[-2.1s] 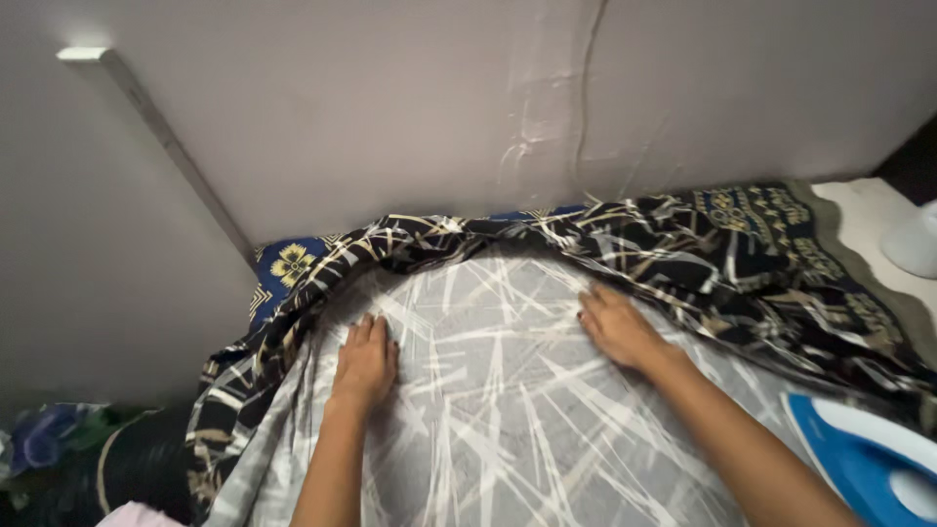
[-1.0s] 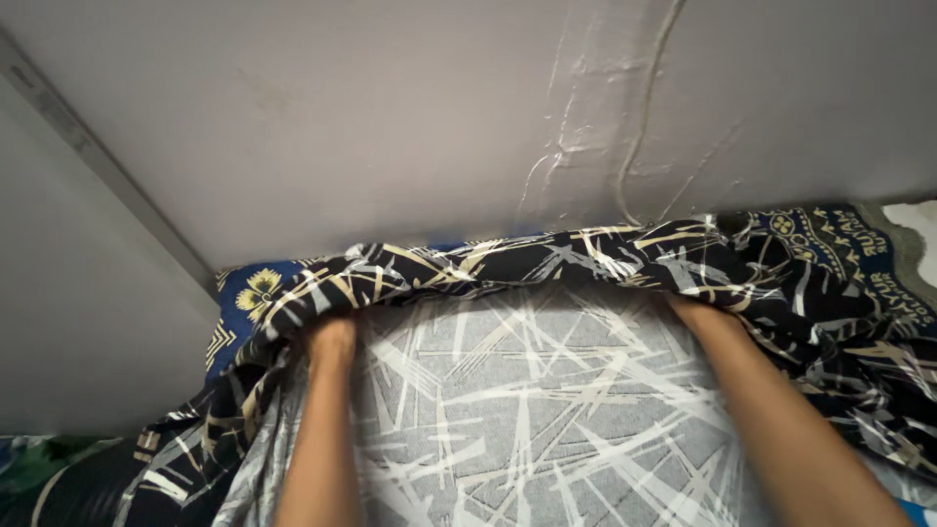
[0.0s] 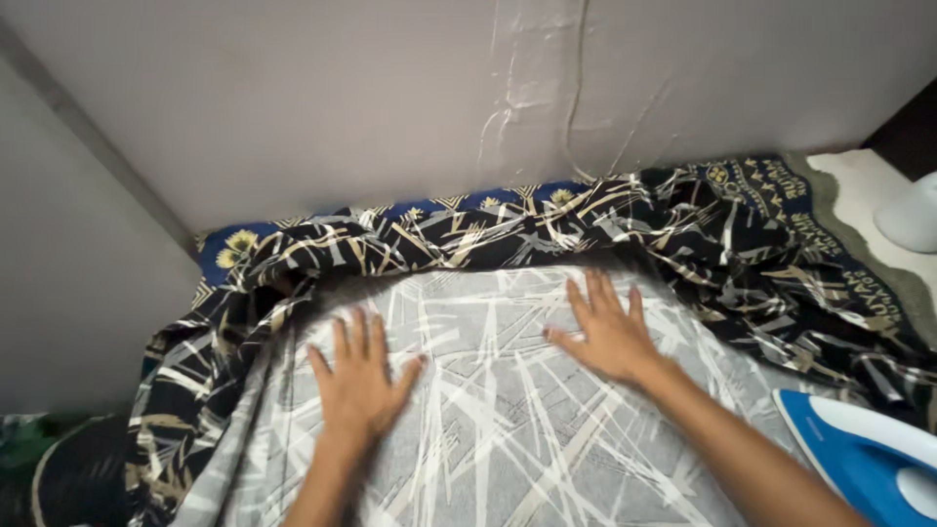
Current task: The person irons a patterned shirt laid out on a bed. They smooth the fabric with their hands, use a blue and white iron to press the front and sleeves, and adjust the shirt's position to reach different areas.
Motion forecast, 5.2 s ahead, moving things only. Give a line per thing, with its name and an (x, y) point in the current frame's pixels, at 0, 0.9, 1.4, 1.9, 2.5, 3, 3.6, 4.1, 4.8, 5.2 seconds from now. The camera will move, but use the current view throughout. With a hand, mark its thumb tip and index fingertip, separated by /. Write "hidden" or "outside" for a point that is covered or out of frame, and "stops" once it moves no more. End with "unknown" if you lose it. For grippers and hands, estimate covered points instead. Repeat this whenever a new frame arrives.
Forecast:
black patterned shirt: (490, 410) outside (531, 516) outside outside outside outside outside outside outside
blue and white iron: (870, 461) (870, 461) (870, 461) (870, 461) (870, 461) (874, 459) (741, 512) (568, 471) outside outside
left hand: (421, 355)/(373, 307) outside outside outside outside outside outside outside outside outside
right hand: (549, 331)/(576, 278) outside outside outside outside outside/(935, 516) outside outside/(544, 513) outside outside

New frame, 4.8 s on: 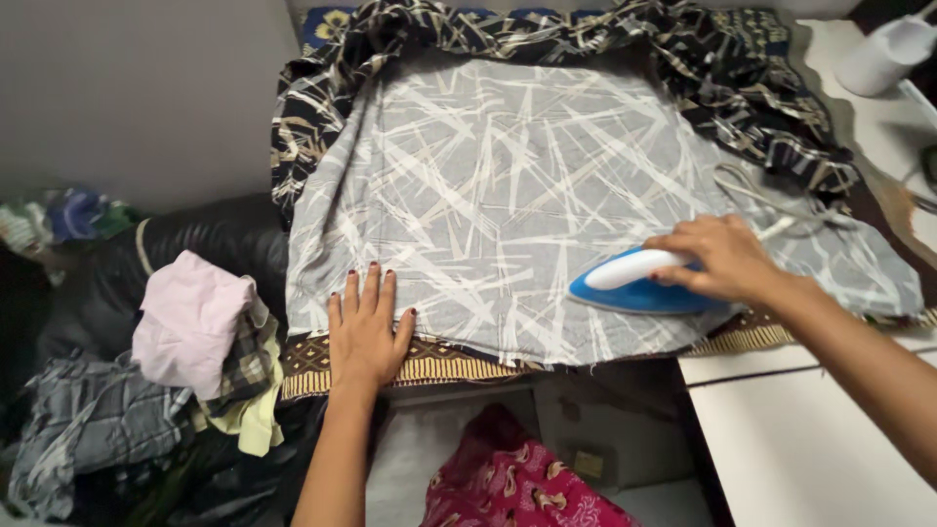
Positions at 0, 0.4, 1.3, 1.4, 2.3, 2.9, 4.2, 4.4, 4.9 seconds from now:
blue and white iron: (651, 283) (640, 319) (510, 331) (504, 327) (461, 323) (450, 324) (498, 360) (502, 360) (575, 360)
left hand: (411, 313)/(388, 272) (411, 316)/(389, 274) (398, 333)/(397, 329) (392, 333)/(389, 329) (383, 312)/(377, 329) (379, 315)/(379, 327) (382, 313)/(380, 328) (385, 311)/(380, 328) (376, 316)/(366, 334)
right hand: (658, 280)/(651, 248) (648, 312)/(642, 281) (514, 312)/(513, 280) (512, 311)/(512, 278) (467, 300)/(471, 269) (456, 301)/(460, 269) (492, 329)/(501, 295) (488, 328)/(501, 298) (559, 344)/(567, 310)

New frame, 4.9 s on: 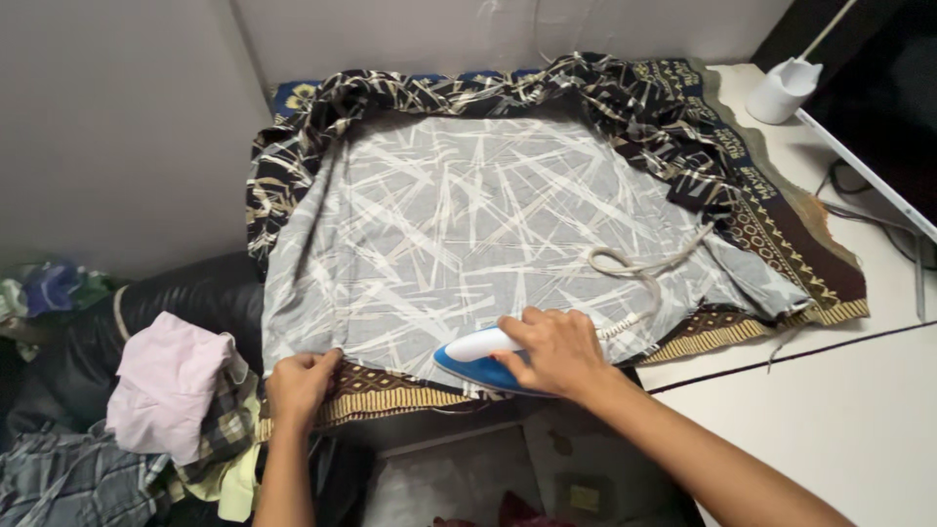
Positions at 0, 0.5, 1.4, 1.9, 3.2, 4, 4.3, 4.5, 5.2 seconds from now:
black patterned shirt: (476, 220) (492, 221) (511, 227) (505, 234) (487, 218) (479, 233) (472, 217) (462, 221) (476, 208)
blue and white iron: (498, 360) (578, 323) (658, 290) (652, 335) (472, 277) (432, 211) (404, 227) (409, 162) (413, 199)
left hand: (337, 352)/(329, 372) (355, 346)/(343, 363) (588, 377)/(583, 350) (563, 402)/(568, 394) (390, 346)/(345, 309) (362, 331)/(331, 302) (359, 332)/(329, 301) (360, 337)/(329, 305) (335, 318)/(319, 290)
right hand: (498, 357)/(504, 326) (582, 317)/(580, 289) (658, 279)/(656, 255) (657, 336)/(646, 307) (461, 268)/(464, 245) (412, 201)/(414, 183) (395, 225)/(393, 203) (386, 145)/(399, 131) (390, 183)/(397, 168)

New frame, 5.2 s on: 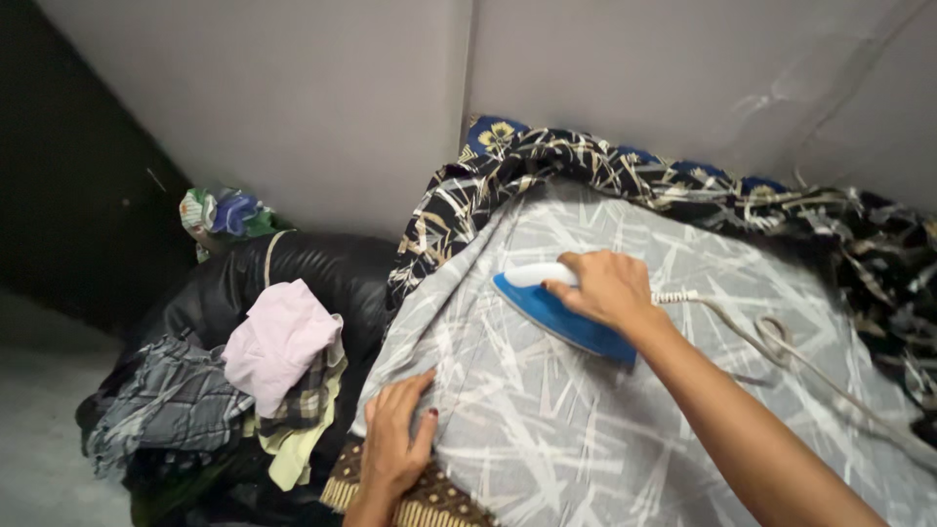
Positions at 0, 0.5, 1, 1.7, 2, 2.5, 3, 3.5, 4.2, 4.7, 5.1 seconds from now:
black patterned shirt: (637, 359) (628, 381) (635, 373) (645, 373) (637, 374) (622, 374) (642, 390) (632, 361) (690, 346) (779, 361) (771, 352)
blue and white iron: (564, 310) (522, 455) (565, 483) (692, 323) (675, 343) (615, 288) (586, 317) (752, 459) outside outside outside
left hand: (430, 415)/(427, 373) (395, 377)/(402, 349) (472, 368)/(481, 334) (466, 370)/(472, 331) (461, 377)/(468, 333) (463, 380)/(468, 336) (467, 379)/(465, 337) (518, 385)/(519, 333) (669, 451)/(691, 411) outside outside
right hand: (546, 286)/(560, 265) (518, 451)/(528, 411) (556, 476)/(578, 434) (681, 285)/(709, 277) (659, 317)/(678, 295) (598, 255)/(624, 244) (569, 289)/(595, 271) (754, 419)/(784, 413) outside outside outside

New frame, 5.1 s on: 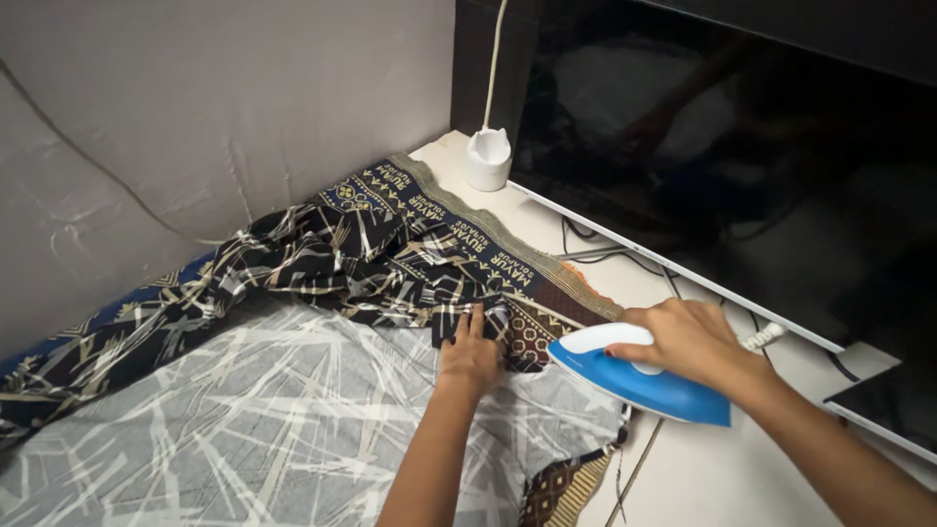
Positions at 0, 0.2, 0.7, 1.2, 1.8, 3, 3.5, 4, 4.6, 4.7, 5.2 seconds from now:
black patterned shirt: (256, 425) (262, 425) (252, 479) outside outside outside outside outside outside outside outside
blue and white iron: (637, 373) (610, 362) (567, 348) (559, 326) stops
left hand: (497, 366)/(502, 340) (492, 368)/(489, 326) (152, 377)/(91, 350) outside outside outside outside outside outside outside (166, 520)/(157, 504)
right hand: (610, 355)/(620, 329) (587, 345)/(594, 318) (536, 333)/(549, 301) (418, 383)/(403, 338) outside outside outside/(417, 515) outside/(457, 504) (292, 434)/(279, 413) (263, 431)/(251, 408) (244, 379)/(228, 385)

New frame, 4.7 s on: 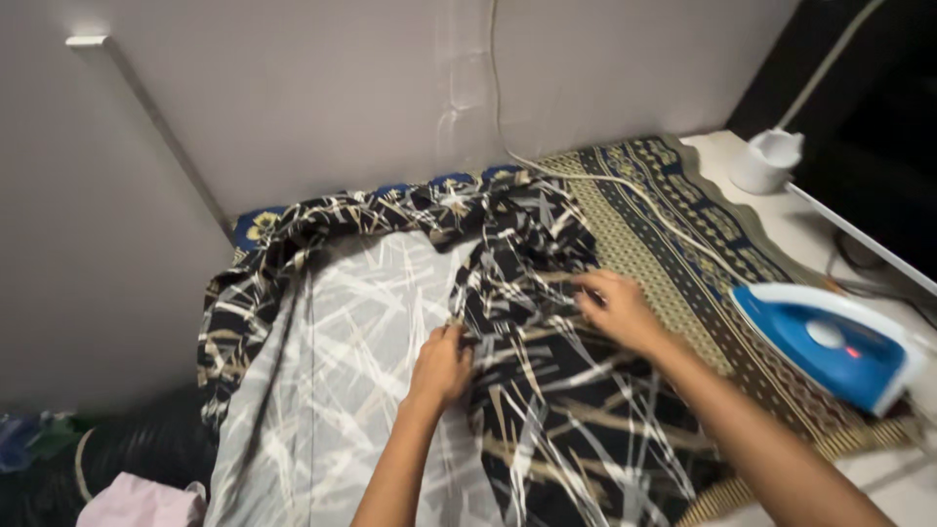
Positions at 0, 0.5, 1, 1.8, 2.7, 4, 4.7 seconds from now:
black patterned shirt: (425, 359) (430, 344) (427, 342) (435, 342) (431, 301) (421, 267) (419, 276)
left hand: (467, 350)/(462, 328) (474, 332)/(465, 321) (478, 332)/(470, 322) (467, 288)/(460, 293) (391, 171)/(400, 170) (375, 132)/(382, 126) (342, 126)/(346, 126)
right hand: (578, 297)/(571, 279) (550, 263)/(534, 264) (492, 249)/(486, 234) (643, 196)/(668, 165) (468, 236)/(463, 228) (464, 145)/(473, 134) (485, 144)/(485, 150)

